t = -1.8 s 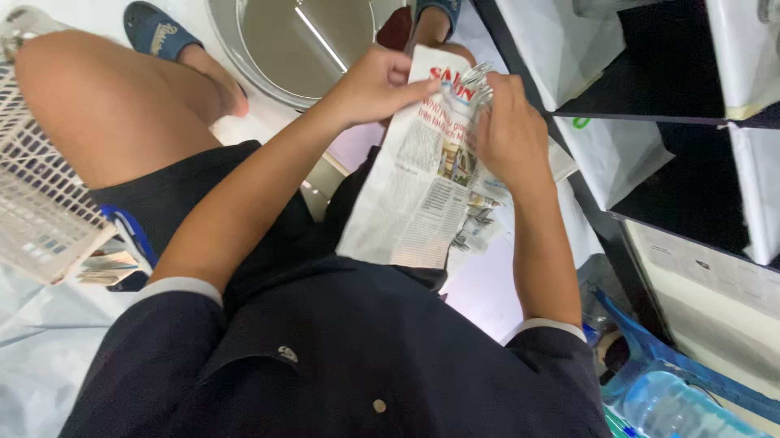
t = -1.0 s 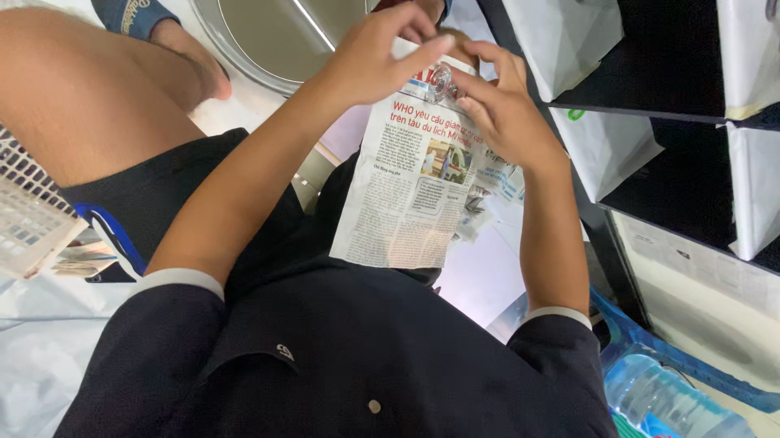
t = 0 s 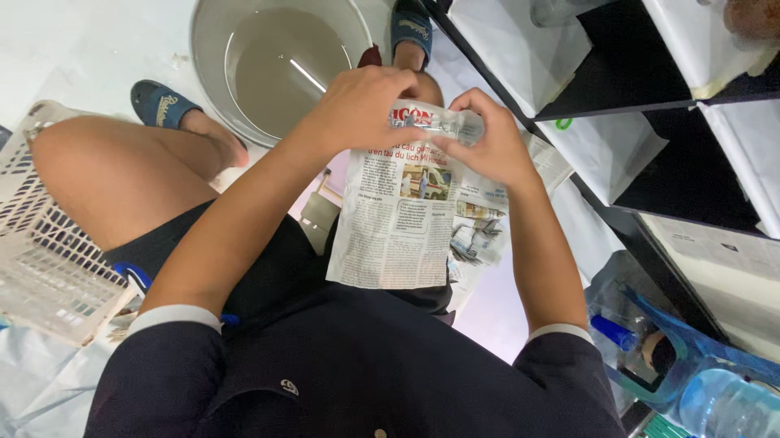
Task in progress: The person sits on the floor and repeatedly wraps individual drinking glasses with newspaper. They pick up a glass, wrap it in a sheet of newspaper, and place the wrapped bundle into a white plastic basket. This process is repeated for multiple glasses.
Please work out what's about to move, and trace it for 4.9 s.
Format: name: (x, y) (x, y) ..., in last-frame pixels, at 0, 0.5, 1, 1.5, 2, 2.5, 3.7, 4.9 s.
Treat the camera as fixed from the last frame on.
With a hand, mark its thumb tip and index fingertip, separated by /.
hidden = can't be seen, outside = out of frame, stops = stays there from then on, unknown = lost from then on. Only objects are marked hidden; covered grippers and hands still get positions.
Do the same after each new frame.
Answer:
newspaper sheet with red SAIGON masthead: (396, 197) (412, 197) (410, 202) (413, 196) (420, 180) (442, 182) (411, 181) (413, 199)
small clear drinking glass: (446, 124) (427, 136) (436, 141) (440, 144) (450, 126) hidden hidden hidden
left hand: (417, 140)/(407, 97) (408, 143)/(406, 124) (409, 153)/(408, 142) (404, 150)/(393, 128) (412, 138)/(407, 129) (419, 185)/(424, 168) (400, 164)/(400, 147) (402, 224)/(408, 203)
right hand: (436, 141)/(453, 114) (433, 152)/(449, 125) (440, 148)/(434, 123) (443, 157)/(433, 133) (443, 135)/(441, 113) (449, 155)/(432, 133) (428, 172)/(419, 150) (424, 213)/(423, 208)

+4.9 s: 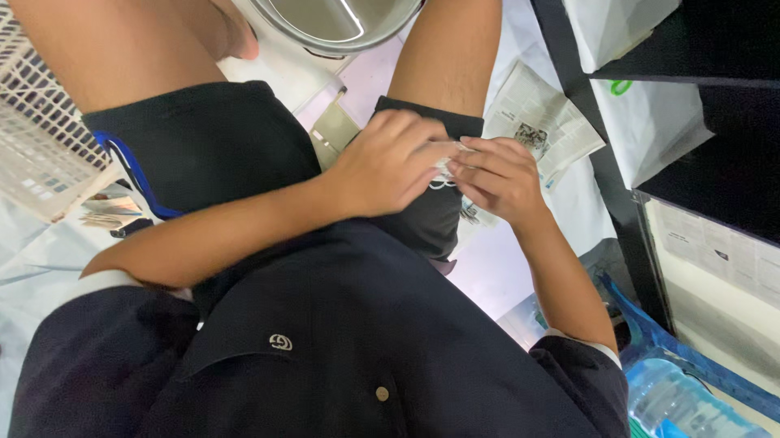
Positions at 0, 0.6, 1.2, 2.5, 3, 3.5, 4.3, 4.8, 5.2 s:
newspaper sheet with red SAIGON masthead: (448, 158) (451, 168) (294, 79) (111, 140) hidden hidden hidden hidden hidden
newspaper sheet with light blue panel: hidden hidden hidden hidden hidden (493, 281) (446, 235) (434, 213) (433, 209)
left hand: (430, 184)/(445, 161) (415, 180)/(427, 152) (320, 111)/(297, 50) (161, 127)/(116, 98) (270, 153)/(276, 128) (511, 245)/(518, 243) (512, 237)/(518, 237) (499, 242)/(505, 244) (503, 242)/(508, 244)
right hand: (453, 176)/(456, 171) (468, 186)/(502, 146) (278, 154)/(291, 51) (151, 212)/(139, 206) (290, 208)/(275, 204) (472, 235)/(468, 229) (397, 184)/(396, 186) (388, 193)/(401, 185) (384, 195)/(399, 186)

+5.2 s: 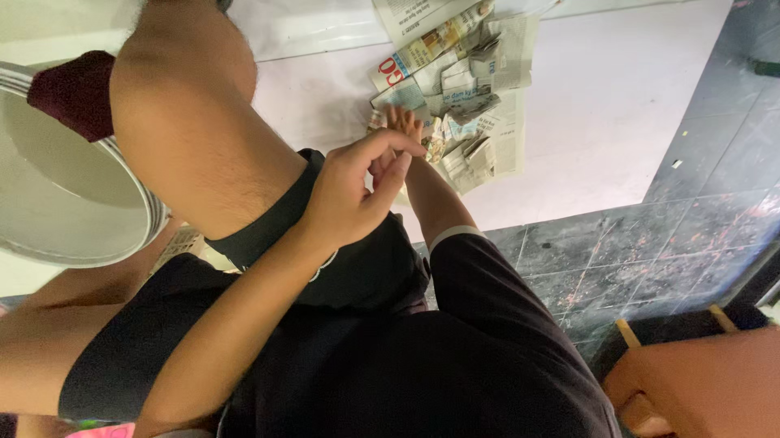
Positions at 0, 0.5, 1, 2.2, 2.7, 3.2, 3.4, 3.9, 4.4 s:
newspaper sheet with light blue panel: (392, 124) (385, 118) hidden outside hidden hidden hidden hidden hidden
left hand: (407, 160)/(417, 153) (398, 159)/(407, 137) (419, 289)/(383, 248) outside (13, 396)/(18, 362) outside (38, 248)/(43, 224) outside (2, 251)/(5, 221)
right hand: (376, 131)/(383, 102) (387, 113)/(394, 91) (464, 195)/(469, 161) outside (251, 338)/outside (110, 255)/outside outside unknown

